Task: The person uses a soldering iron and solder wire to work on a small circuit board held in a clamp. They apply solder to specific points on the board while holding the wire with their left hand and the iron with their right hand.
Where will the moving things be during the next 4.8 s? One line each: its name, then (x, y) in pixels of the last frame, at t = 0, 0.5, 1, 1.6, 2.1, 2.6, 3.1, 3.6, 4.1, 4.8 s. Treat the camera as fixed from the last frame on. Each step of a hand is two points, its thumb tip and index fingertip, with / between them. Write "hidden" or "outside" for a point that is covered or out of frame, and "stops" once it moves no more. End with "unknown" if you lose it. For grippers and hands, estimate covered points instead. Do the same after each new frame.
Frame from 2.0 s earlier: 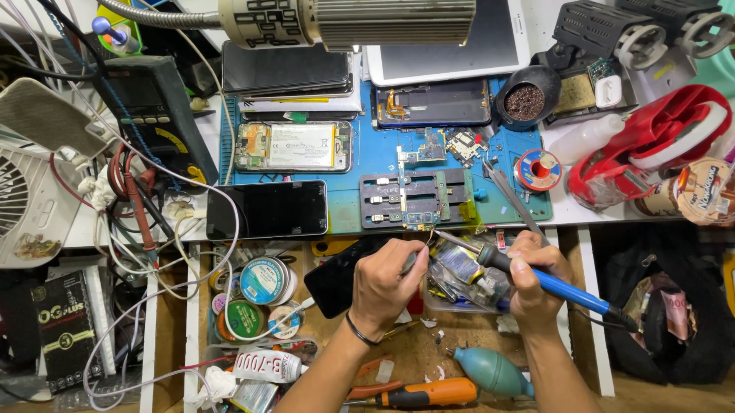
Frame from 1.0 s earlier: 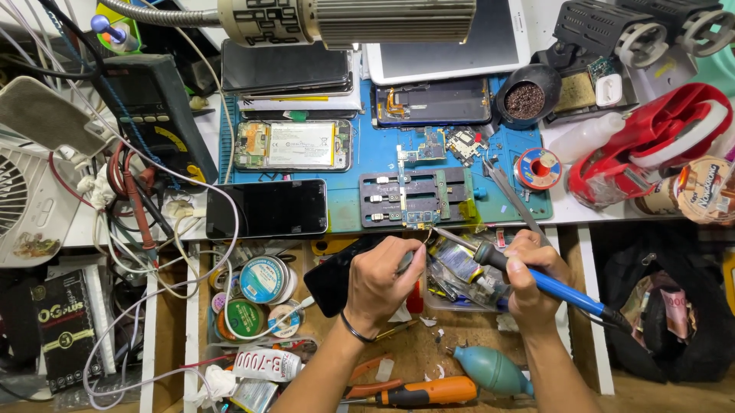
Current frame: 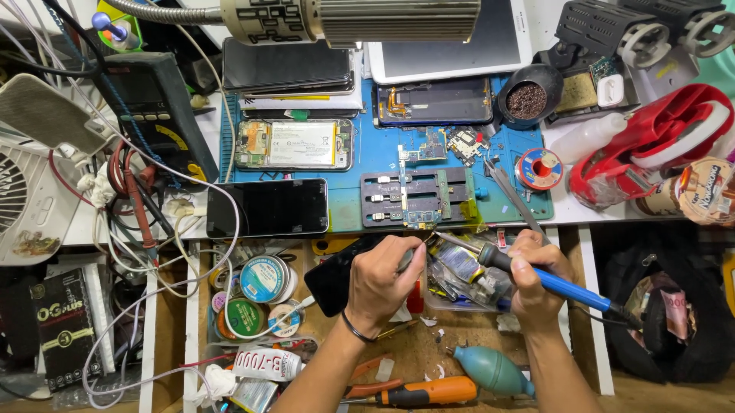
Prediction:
right hand: (515, 256)/(515, 263) (533, 255)/(532, 265) (516, 254)/(516, 264) stops

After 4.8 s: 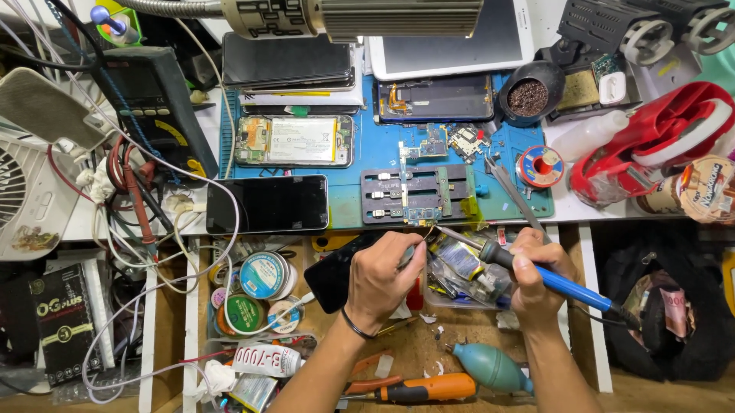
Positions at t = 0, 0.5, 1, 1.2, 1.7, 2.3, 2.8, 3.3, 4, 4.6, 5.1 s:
blue-handled soldering iron: (539, 273) (559, 277) (540, 279) (541, 285) (527, 291) (530, 290) (543, 287) (523, 281) (521, 283) (521, 281) (541, 283)
thin grey-handled metal pick: (410, 252) (411, 260) (385, 251) (383, 249) (393, 250) (398, 252) (408, 252) stops
left hand: (421, 243)/(423, 245) (420, 250)/(419, 256) (396, 236)/(396, 241) (397, 232)/(396, 233) (408, 233)/(406, 237) (413, 235)/(412, 236) (421, 235)/(420, 240) (424, 238)/(425, 243) (422, 239)/(422, 242) (422, 238)/(421, 238) (418, 240)/(418, 243)
right hand: (518, 253)/(515, 261) (534, 256)/(532, 265) (525, 266)/(533, 273) (527, 272)/(532, 275) (518, 277)/(520, 275) (521, 272)/(522, 275) (527, 268)/(532, 272) (505, 265)/(503, 266) (504, 266)/(500, 268) (507, 265)/(506, 271) (527, 268)/(529, 274)

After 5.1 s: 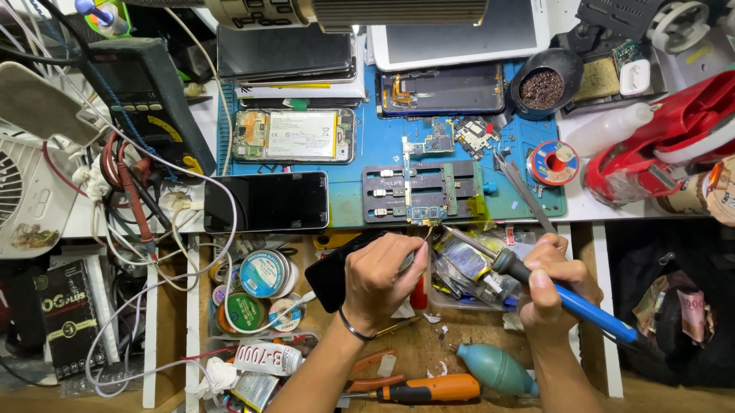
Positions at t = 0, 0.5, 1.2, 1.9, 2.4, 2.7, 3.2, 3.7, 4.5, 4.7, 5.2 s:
blue-handled soldering iron: (552, 289) (532, 287) stops
right hand: (538, 273)/(540, 279) (517, 269)/(516, 275) (516, 268)/(515, 274) (518, 268)/(517, 275) (520, 268)/(519, 276) (514, 268)/(512, 274) (515, 268)/(514, 275) (514, 268)/(514, 274) (512, 268)/(512, 274) (511, 269)/(510, 275) (517, 269)/(518, 275)

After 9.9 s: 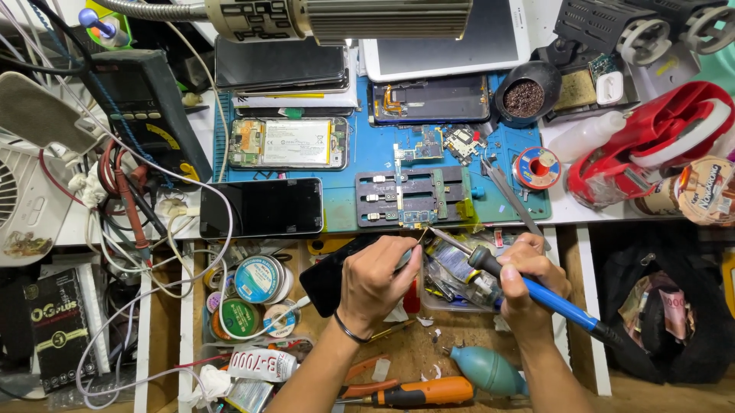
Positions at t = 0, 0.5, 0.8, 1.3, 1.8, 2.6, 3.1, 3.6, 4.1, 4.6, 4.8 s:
blue-handled soldering iron: (523, 282) (523, 282) (525, 282) (550, 291) (526, 301) (516, 297) (513, 297) (538, 303) (519, 298) (514, 291) (513, 290)
thin grey-handled metal pick: (407, 257) (406, 257) (406, 257) (414, 286) (426, 303) (427, 301) (428, 302) (401, 267) (399, 261) (402, 257) (403, 257)
left hand: (417, 247)/(417, 245) (415, 246)/(415, 246) (415, 247)/(415, 247) (424, 277)/(411, 289) (432, 295)/(410, 305) (434, 295)/(411, 302) (435, 294)/(413, 302) (411, 252)/(412, 257) (410, 245)/(409, 251) stops
right hand: (508, 266)/(508, 276) (508, 267)/(507, 275) (511, 268)/(509, 275) (532, 277)/(534, 284) (515, 285)/(516, 286) (507, 282)/(504, 284) (505, 280)/(502, 287) (531, 287)/(534, 293) (509, 283)/(508, 286) (505, 276)/(504, 279) (503, 274)/(502, 279)

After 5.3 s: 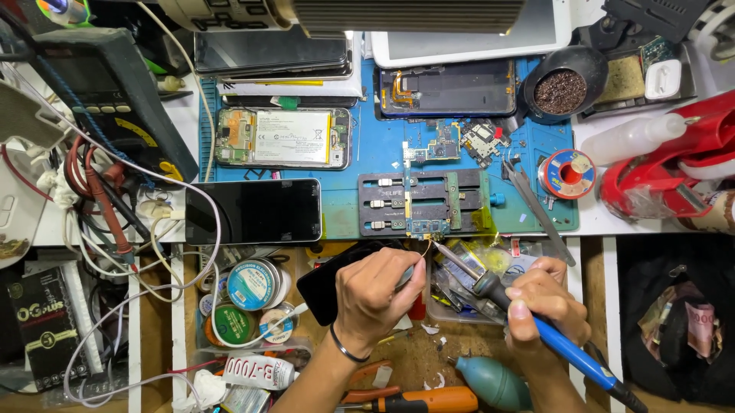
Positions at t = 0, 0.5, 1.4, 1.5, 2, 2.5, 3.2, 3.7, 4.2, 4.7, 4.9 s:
blue-handled soldering iron: (529, 318) (557, 325) (539, 317) (539, 317) (539, 316) (564, 324) (530, 315) (530, 315) (526, 321) (537, 328) (546, 328)
thin grey-handled metal pick: (408, 274) (416, 293) (412, 273) (412, 272) (412, 272) (418, 290) (420, 290) (421, 293) (423, 295) (423, 296) (416, 294)
left hand: (420, 258)/(419, 264) (432, 275)/(428, 286) (424, 256)/(423, 260) (424, 256)/(423, 260) (424, 256)/(423, 260) (432, 274)/(427, 284) (432, 275)/(426, 287) (432, 278)/(426, 287) (435, 279)/(428, 289) (434, 281)/(426, 291) (429, 276)/(423, 288)
right hand: (517, 299)/(517, 305) (545, 306)/(543, 309) (528, 297)/(528, 304) (525, 296)/(527, 304) (526, 296)/(527, 305) (561, 310)/(561, 314) (522, 312)/(530, 305) (525, 307)/(523, 304) (518, 305)/(512, 305) (532, 312)/(528, 313) (546, 313)/(542, 316)

